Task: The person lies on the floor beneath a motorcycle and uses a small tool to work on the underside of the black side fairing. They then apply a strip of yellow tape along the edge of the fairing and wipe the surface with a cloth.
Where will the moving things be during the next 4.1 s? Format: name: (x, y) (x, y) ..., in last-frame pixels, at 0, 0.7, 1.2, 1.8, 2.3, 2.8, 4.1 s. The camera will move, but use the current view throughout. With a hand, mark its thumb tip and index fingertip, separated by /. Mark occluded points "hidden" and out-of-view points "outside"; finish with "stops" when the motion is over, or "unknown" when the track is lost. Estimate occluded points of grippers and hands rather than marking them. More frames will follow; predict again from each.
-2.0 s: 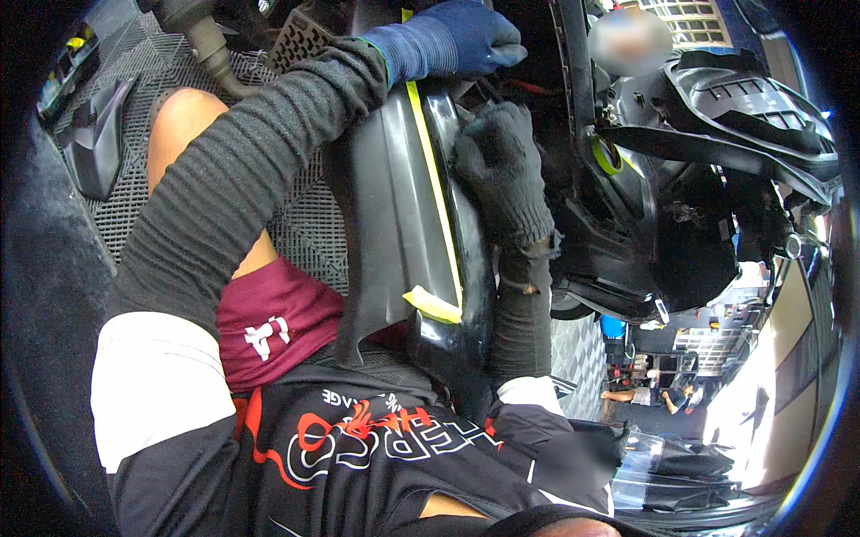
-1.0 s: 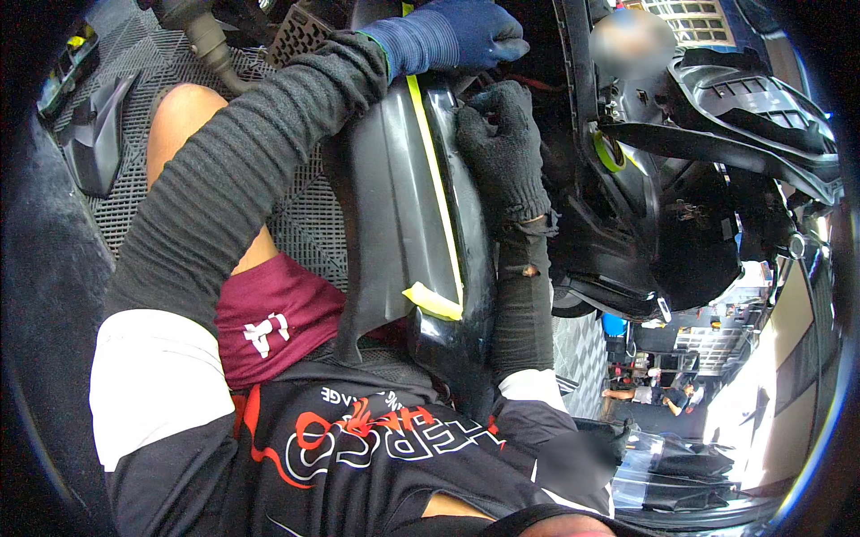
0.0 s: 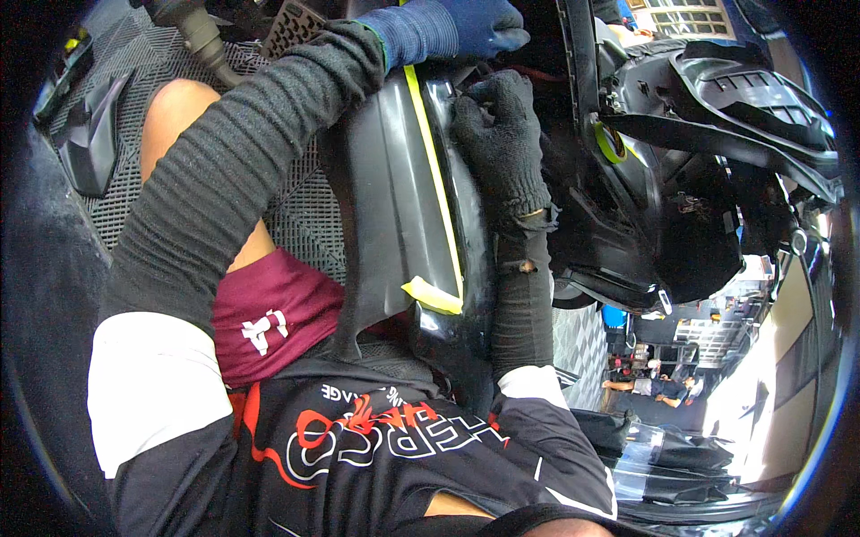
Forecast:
black fairing panel with yellow tape: (419, 204) (430, 260) (421, 253) (421, 243) (423, 225) (419, 222) (428, 194)
small blue clay lump: hidden (465, 206) (453, 203) (487, 215) (543, 236) (489, 259) (493, 225)
white spray bottle: hidden hidden hidden (294, 176) (294, 176) (294, 176) (237, 161)
left hand: (523, 41)/(494, 39) (480, 23)/(501, 16) (485, 21)/(483, 21) (490, 29)/(491, 22) (515, 34)/(485, 31) (520, 36)/(489, 34) (259, 104)/(265, 65)
right hand: (468, 107)/(480, 100) (476, 217)/(481, 214) (457, 202)/(463, 208) (470, 194)/(472, 195) (522, 245)/(536, 208) (473, 263)/(498, 245) (499, 210)/(490, 199)

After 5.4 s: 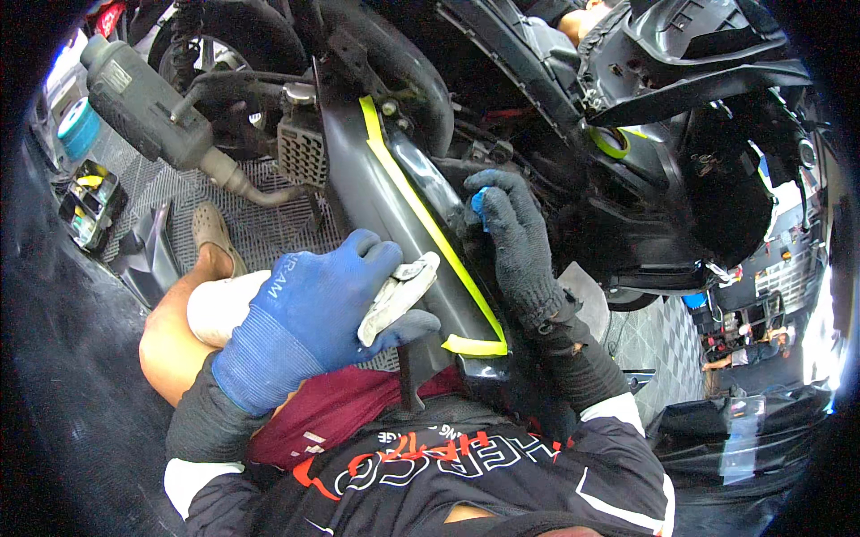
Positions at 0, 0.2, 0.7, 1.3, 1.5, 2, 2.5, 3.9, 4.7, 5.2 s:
black fairing panel with yellow tape: (433, 244) (449, 269) (465, 280) (434, 223) stops
small blue clay lump: (478, 204) (485, 202) (480, 191) (491, 260) (470, 252) (464, 240) (476, 227) (493, 284) (497, 274) hidden
white spray bottle: (235, 306) (237, 299) (220, 243) (225, 253) (227, 259) (221, 273) (230, 271) (246, 268) (236, 263) (205, 255)
left hand: (411, 326)/(394, 263) (423, 322)/(397, 262) (429, 293)/(397, 236) (431, 302)/(400, 243) (411, 308)/(408, 257) (424, 337)/(394, 267) (427, 322)/(404, 269) (442, 317)/(431, 275) (440, 314)/(415, 273) (305, 174)/(307, 141)
right hand: (485, 195)/(472, 188) (492, 186)/(475, 179) (489, 178)/(474, 169) (487, 275)/(493, 228) (465, 263)/(469, 232) (467, 265)/(470, 245) (456, 225)/(471, 210) (485, 288)/(493, 275) (480, 268)/(485, 256) (421, 197)/(437, 191)

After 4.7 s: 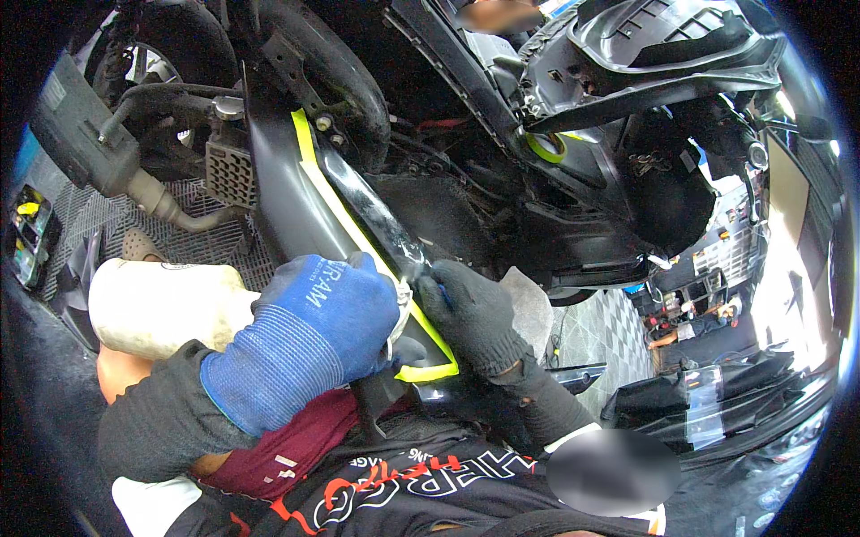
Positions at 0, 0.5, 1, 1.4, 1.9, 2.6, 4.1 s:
black fairing panel with yellow tape: (370, 252) (370, 252) (370, 252) (370, 252) (370, 252) (386, 305) (365, 289)
small blue clay lump: (442, 291) hidden hidden hidden hidden hidden (443, 318)
white spray bottle: (172, 309) (138, 350) (213, 337) (249, 338) (253, 312) (253, 324) (253, 324)
left hand: (390, 341)/(359, 300) (239, 210)/(238, 168) (237, 316)/(243, 286) (243, 329)/(239, 309) (248, 302)/(248, 285) (355, 164)/(357, 157) (264, 85)/(283, 85)
right hand: (424, 287)/(428, 273) (358, 217)/(374, 209) (446, 328)/(453, 323) (378, 236)/(390, 230) (442, 298)/(442, 293) (459, 327)/(467, 316) (424, 321)/(435, 313)

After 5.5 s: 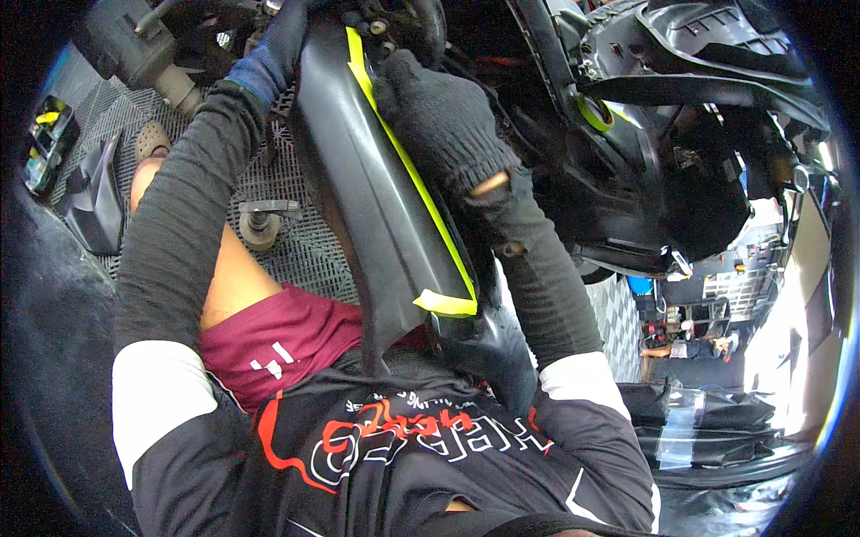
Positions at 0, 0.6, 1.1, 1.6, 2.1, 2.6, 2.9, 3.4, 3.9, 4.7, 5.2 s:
black fairing panel with yellow tape: (403, 208) (396, 207) (397, 200) (386, 187) (389, 199) (385, 198) (391, 196) (389, 198) (398, 192) stops
right hand: (386, 99)/(404, 88) (414, 146)/(425, 144) (456, 247)/(463, 240) (377, 85)/(394, 80) (469, 258)/(474, 253) (410, 150)/(425, 147) (482, 285)/(486, 277) (392, 106)/(408, 100) (472, 276)/(481, 272) (481, 281)/(486, 271) (396, 99)/(407, 87)

